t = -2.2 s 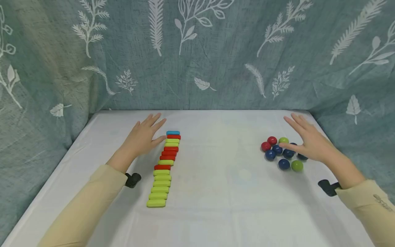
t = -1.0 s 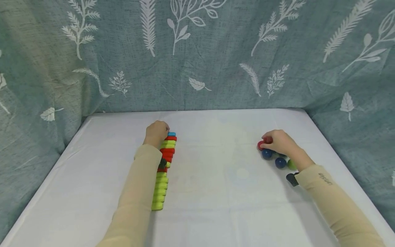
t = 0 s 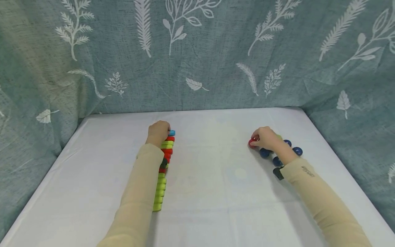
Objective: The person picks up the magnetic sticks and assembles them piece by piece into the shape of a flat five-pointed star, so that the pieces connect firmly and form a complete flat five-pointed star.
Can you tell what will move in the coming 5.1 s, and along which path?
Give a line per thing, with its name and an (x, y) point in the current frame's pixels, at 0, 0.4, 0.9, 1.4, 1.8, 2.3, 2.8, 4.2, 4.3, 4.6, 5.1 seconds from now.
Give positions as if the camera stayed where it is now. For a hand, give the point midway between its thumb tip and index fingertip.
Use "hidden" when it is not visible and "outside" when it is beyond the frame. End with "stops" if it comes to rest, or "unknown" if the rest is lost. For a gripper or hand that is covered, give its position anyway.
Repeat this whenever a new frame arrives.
light blue magnetic stick: (170, 133) (181, 134) (198, 147) (205, 151) (205, 151) (211, 156) (210, 160) (213, 163) stops
red magnetic ball: (252, 143) (246, 143) (227, 147) (216, 150) (214, 150) (215, 150) (216, 150) (215, 151) stops
red magnetic stick: (170, 139) (170, 139) (170, 139) (170, 139) (170, 139) (170, 139) hidden (193, 148) (197, 150) (201, 153) (202, 154)
left hand: (162, 132) (173, 134) (189, 147) (196, 151) (197, 152) (201, 156) (172, 138) (182, 146) (186, 149) (190, 151) (190, 154)
right hand: (242, 141) (235, 141) (219, 145) (208, 147) (206, 148) (208, 147) (208, 147) (208, 148) (206, 148) stops

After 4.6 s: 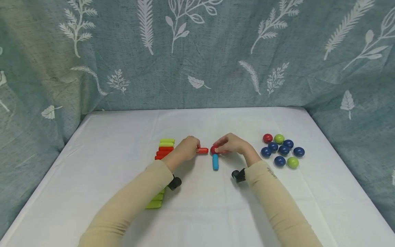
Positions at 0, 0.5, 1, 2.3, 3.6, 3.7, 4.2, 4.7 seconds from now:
light blue magnetic stick: (215, 162) (215, 162) (215, 162) (215, 150) stops
red magnetic ball: (215, 150) (213, 149) (213, 149) (205, 147) stops
red magnetic stick: (202, 151) (203, 152) (205, 151) (201, 160) stops
dark blue magnetic ball: (299, 152) (299, 152) (299, 152) (299, 152) (298, 153) (299, 152) (281, 135) (235, 145)
left hand: (191, 149) (191, 152) (199, 148) stops
right hand: (206, 147) (205, 147) (205, 147) (249, 127) (287, 151) (287, 150) (272, 133) (228, 142)

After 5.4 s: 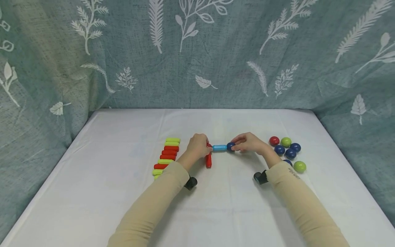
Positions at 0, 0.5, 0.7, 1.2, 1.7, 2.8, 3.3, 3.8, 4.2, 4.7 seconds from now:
light blue magnetic stick: (220, 148) (217, 149) (216, 150) (210, 151) (209, 154) stops
red magnetic ball: (209, 148) (207, 151) (206, 153) (210, 163) (213, 166) stops
red magnetic stick: (209, 161) (211, 163) (211, 166) (222, 166) (224, 163) stops
dark blue magnetic ball: (231, 147) (228, 144) (226, 145) (211, 142) (205, 144) stops
lime green magnetic stick: (173, 140) (173, 140) (173, 140) (173, 140) (173, 140) (174, 140) (202, 131) (214, 136) stops
left hand: (202, 146) (202, 149) (200, 151) (202, 162) (205, 163) (163, 138) (192, 131) (202, 137) (202, 141) (200, 142)
right hand: (223, 144) (224, 144) (224, 147) (218, 158) (219, 161) (219, 161) (220, 161) (220, 161) (219, 161) (229, 150)

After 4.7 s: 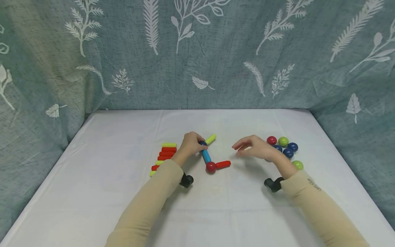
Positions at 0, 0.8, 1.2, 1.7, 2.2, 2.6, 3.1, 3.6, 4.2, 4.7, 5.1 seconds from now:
light blue magnetic stick: (206, 156) (206, 156) (205, 156) (203, 156) (202, 160) (202, 160) (203, 160) (203, 161) (201, 161) (205, 165) (213, 167)
red magnetic ball: (211, 167) (209, 167) (209, 168) (204, 169) (203, 172) (203, 173) (203, 173) (204, 174) (203, 174) (211, 176) (226, 167)
red magnetic stick: (223, 165) (222, 165) (222, 166) (218, 168) (217, 173) (217, 173) (217, 173) (217, 173) (213, 171) (219, 170) (224, 156)
dark blue magnetic ball: (202, 145) (202, 145) (202, 145) (202, 145) (202, 147) (202, 147) (203, 148) (203, 148) (201, 148) (199, 153) (200, 168)
lime green magnetic stick: (210, 139) (210, 139) (210, 139) (211, 140) (211, 143) (212, 144) (212, 145) (211, 143) (209, 144) (204, 146) (201, 155)
dark blue magnetic ball: (293, 148) (293, 148) (292, 147) (293, 140) (253, 130) (226, 139) (221, 139) (219, 137) (217, 138) (209, 138) (200, 146)
left hand: (198, 143) (198, 143) (198, 143) (198, 143) (198, 146) (198, 147) (198, 147) (198, 147) (197, 148) (194, 153) (193, 167)
right hand: (227, 150) (282, 139) (281, 143) (282, 135) (243, 128) (218, 135) (213, 137) (213, 139) (194, 174) (202, 174) (219, 165)

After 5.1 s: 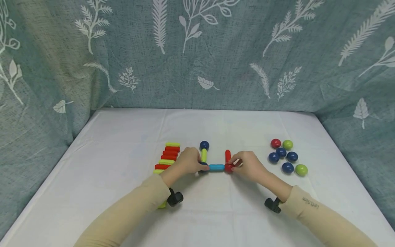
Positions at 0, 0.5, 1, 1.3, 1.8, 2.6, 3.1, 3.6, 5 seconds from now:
light blue magnetic stick: (217, 167) (218, 166) (218, 168) (218, 167) (218, 167) (218, 167) (227, 166) stops
red magnetic ball: (229, 167) (230, 165) (231, 167) (231, 167) (231, 167) (231, 167) (237, 160) stops
dark blue magnetic ball: (203, 168) (205, 168) (205, 167) (205, 167) (205, 167) (205, 168) (215, 172) (219, 173) (219, 174)
lime green magnetic stick: (204, 155) (203, 156) (204, 155) (204, 155) (204, 155) (203, 156) (207, 161) (210, 165) (209, 165)
dark blue magnetic ball: (204, 145) (201, 145) (203, 145) (203, 145) (203, 145) (202, 148) (201, 150) (201, 156) (200, 156)
lime green magnetic stick: (173, 145) (173, 145) (173, 144) (174, 144) (178, 135) (211, 139) (205, 142) (204, 146) (204, 145)
lime green magnetic ball: (288, 145) (288, 145) (288, 145) (288, 145) (288, 145) (288, 145) (288, 145) (288, 145) (282, 124)
left hand: (197, 167) (198, 166) (172, 140) (162, 142) (168, 136) (199, 141) (195, 149) stops
right hand: (222, 166) (221, 163) (222, 166) (222, 166) (222, 166) (222, 166) (228, 158) (235, 150) (269, 124)

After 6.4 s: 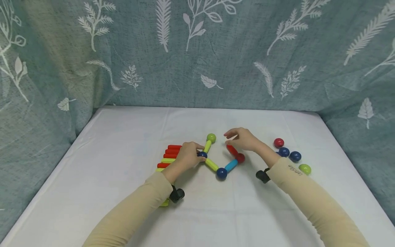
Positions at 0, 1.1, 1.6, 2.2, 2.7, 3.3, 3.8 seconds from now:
light blue magnetic stick: (231, 165) (240, 162) stops
red magnetic ball: (240, 158) (241, 151) stops
dark blue magnetic ball: (222, 174) (238, 175) stops
lime green magnetic stick: (212, 165) (225, 173) stops
dark blue magnetic ball: (202, 156) (211, 170) stops
lime green magnetic stick: (207, 146) (209, 158) stops
lime green magnetic ball: (211, 139) (205, 148) stops
red magnetic stick: (175, 147) (175, 147) (175, 147) (177, 148) (189, 136) (215, 143) (215, 145)
left hand: (198, 153) (204, 169) (205, 167) (167, 144) (179, 137) (205, 143) (202, 145)
right hand: (217, 139) (231, 149) stops

